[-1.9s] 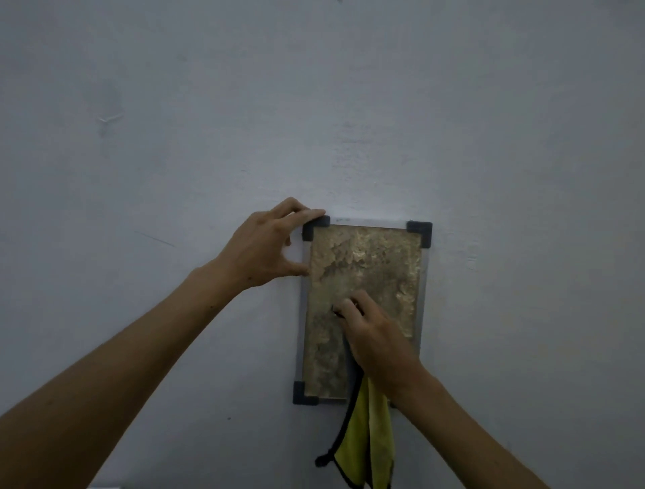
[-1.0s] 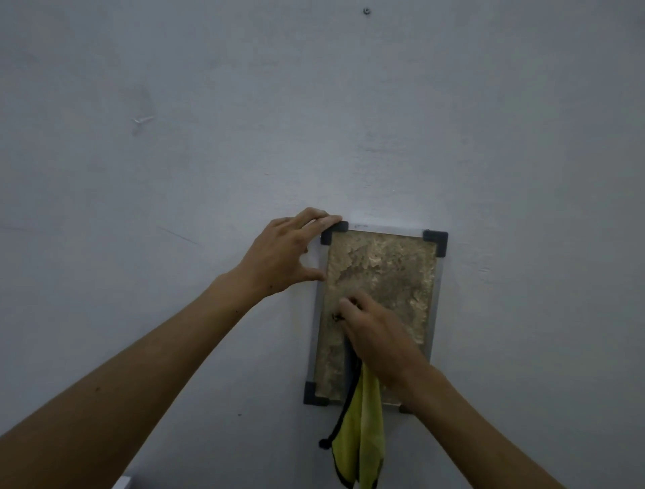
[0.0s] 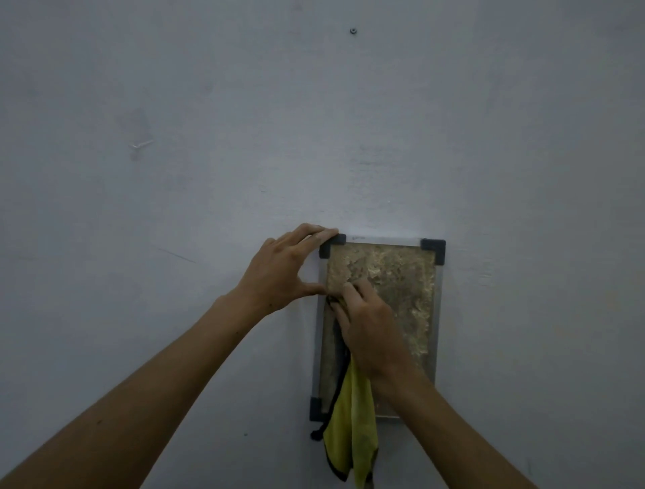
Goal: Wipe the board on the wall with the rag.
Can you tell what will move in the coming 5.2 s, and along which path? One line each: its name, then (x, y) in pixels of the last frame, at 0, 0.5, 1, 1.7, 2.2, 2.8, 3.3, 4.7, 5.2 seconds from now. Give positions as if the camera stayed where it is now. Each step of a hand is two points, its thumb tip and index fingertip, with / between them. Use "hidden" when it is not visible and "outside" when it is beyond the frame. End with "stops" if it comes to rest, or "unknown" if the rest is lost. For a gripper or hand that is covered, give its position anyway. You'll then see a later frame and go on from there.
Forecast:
yellow and gray rag: (352, 403) (345, 402) (352, 416) (348, 442) (363, 432) (356, 442) (366, 434) (396, 436) (401, 433)
left hand: (332, 289)/(332, 227) (330, 287)/(332, 225) (332, 292)/(331, 225) (334, 294)/(332, 226) (338, 300)/(332, 229) (336, 298)/(332, 229) (337, 299)/(332, 229) stops
right hand: (335, 299)/(335, 294) (339, 302)/(341, 299) (345, 316)/(348, 313) (351, 335)/(352, 330) (363, 319)/(365, 318) (348, 338)/(350, 333) (370, 334)/(370, 327) (387, 323)/(389, 314) (385, 319)/(386, 309)

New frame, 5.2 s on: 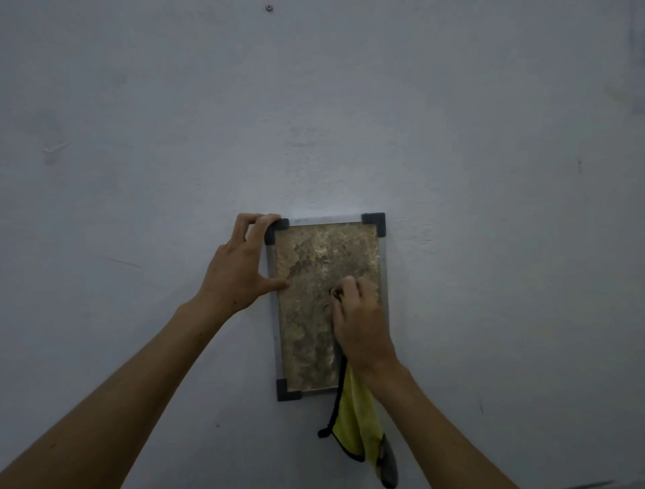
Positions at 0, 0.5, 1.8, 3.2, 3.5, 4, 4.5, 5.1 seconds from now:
yellow and gray rag: (358, 397) (357, 385) (395, 418) (379, 430) (373, 399) (368, 396) (379, 416) (351, 424)
left hand: (291, 286)/(277, 218) (292, 285)/(278, 217) (293, 292)/(282, 214) (298, 298)/(281, 214) stops
right hand: (336, 295)/(337, 285) (354, 283)/(350, 275) (376, 319)/(379, 319) (360, 337)/(359, 338) (360, 298)/(355, 295) (359, 297)/(356, 297) (359, 324)/(354, 319) (348, 322)/(347, 316)

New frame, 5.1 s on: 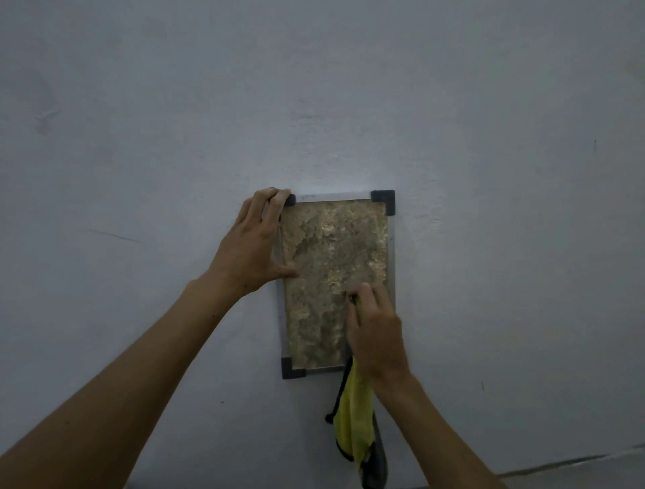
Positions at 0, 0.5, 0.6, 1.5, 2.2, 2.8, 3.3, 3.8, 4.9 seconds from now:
yellow and gray rag: (357, 400) (359, 405) (359, 406) (318, 415) (306, 404) (312, 401) (339, 396) (384, 431) (371, 403)
left hand: (302, 275)/(288, 192) (302, 276)/(287, 193) (301, 277)/(288, 194) (293, 275)/(285, 191) (285, 274)/(283, 190) (284, 274)/(282, 190) (284, 274)/(283, 191) (310, 272)/(286, 193) (312, 266)/(286, 195)
right hand: (355, 301)/(353, 295) (359, 302)/(360, 299) (376, 300)/(377, 299) (338, 299)/(339, 299) (318, 296)/(319, 294) (318, 299)/(318, 299) (323, 291)/(324, 291) (380, 322)/(377, 325) (373, 306)/(372, 303)

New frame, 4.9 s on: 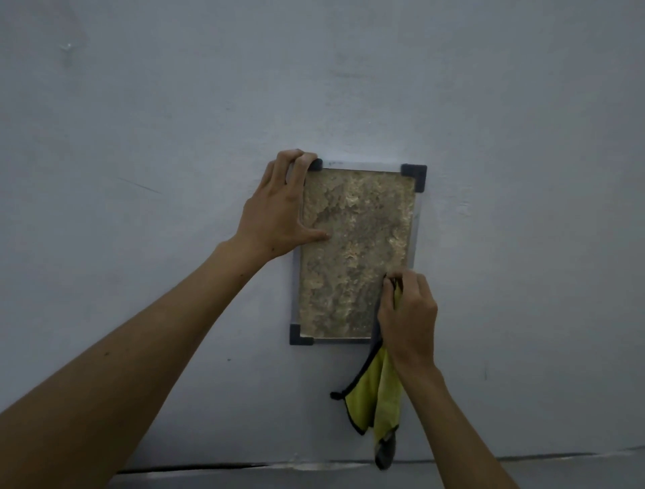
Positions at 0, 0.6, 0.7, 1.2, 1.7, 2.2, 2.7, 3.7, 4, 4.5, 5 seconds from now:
yellow and gray rag: (378, 377) (368, 386) (371, 368) (366, 354) (397, 363) (368, 377) (356, 388) (386, 385) (366, 415) (360, 393) (342, 380)
right hand: (390, 284)/(389, 280) (374, 292)/(372, 291) (378, 268)/(378, 267) (380, 255)/(379, 253) (399, 266)/(399, 263) (380, 277)/(379, 276) (356, 284)/(356, 280) (356, 295)/(356, 294) (370, 304)/(366, 300) (374, 292)/(371, 291) (352, 276)/(354, 274)

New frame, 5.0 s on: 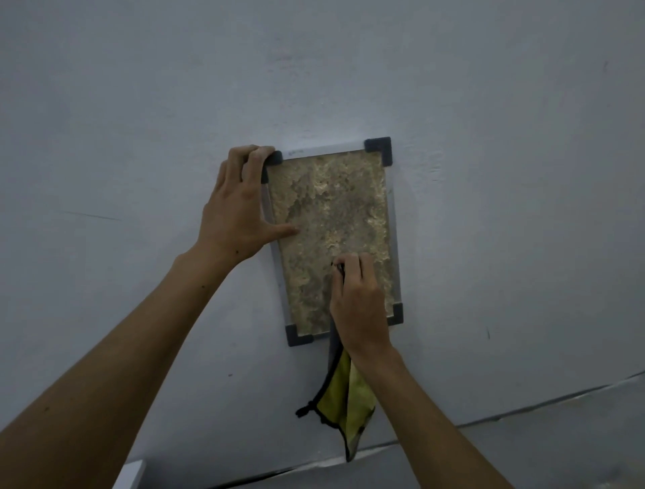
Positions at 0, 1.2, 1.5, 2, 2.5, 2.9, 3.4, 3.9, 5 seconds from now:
yellow and gray rag: (346, 373) (307, 404) (260, 390) (311, 375) (286, 370) (353, 363) (288, 383) (337, 369) (309, 410)
left hand: (301, 231)/(272, 155) (298, 295)/(299, 289) (294, 271)/(289, 268) (290, 276)/(286, 271) (307, 278)/(306, 268) (318, 273)/(320, 264) (320, 297)/(321, 291) (331, 275)/(329, 268) (300, 309)/(297, 308)
right hand: (336, 265)/(338, 263) (315, 281)/(299, 296) (355, 241)/(347, 240) (380, 180)/(376, 164) (388, 157)/(372, 137) (390, 158)/(371, 137) (392, 157)/(371, 137) stops

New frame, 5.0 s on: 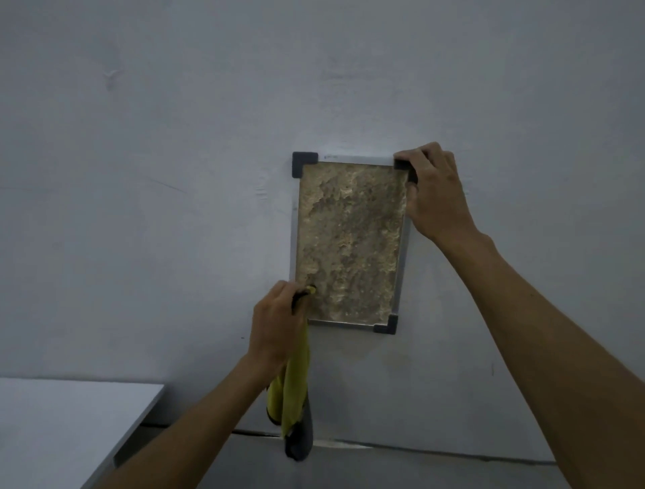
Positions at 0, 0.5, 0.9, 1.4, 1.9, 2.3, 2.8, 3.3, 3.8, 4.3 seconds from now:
yellow and gray rag: (293, 381) (292, 381) (297, 383) (291, 356) (340, 376) (251, 360) (378, 369) (345, 386) (362, 375) (356, 365)
left hand: (307, 296)/(305, 294) (308, 305)/(309, 300) (312, 304)/(310, 303) (312, 275)/(310, 275) (331, 300)/(335, 296) (322, 290)/(321, 288) (341, 292)/(339, 291) (338, 288)/(338, 293) (346, 287)/(345, 299) (351, 285)/(342, 293)
right hand: (418, 175)/(402, 156) (418, 175)/(401, 157) (416, 176)/(400, 155) (412, 178)/(400, 156) (412, 180)/(400, 157) (412, 183)/(401, 158) (409, 183)/(400, 158) (416, 177)/(402, 155) (411, 184)/(401, 155) (379, 266)/(377, 245)

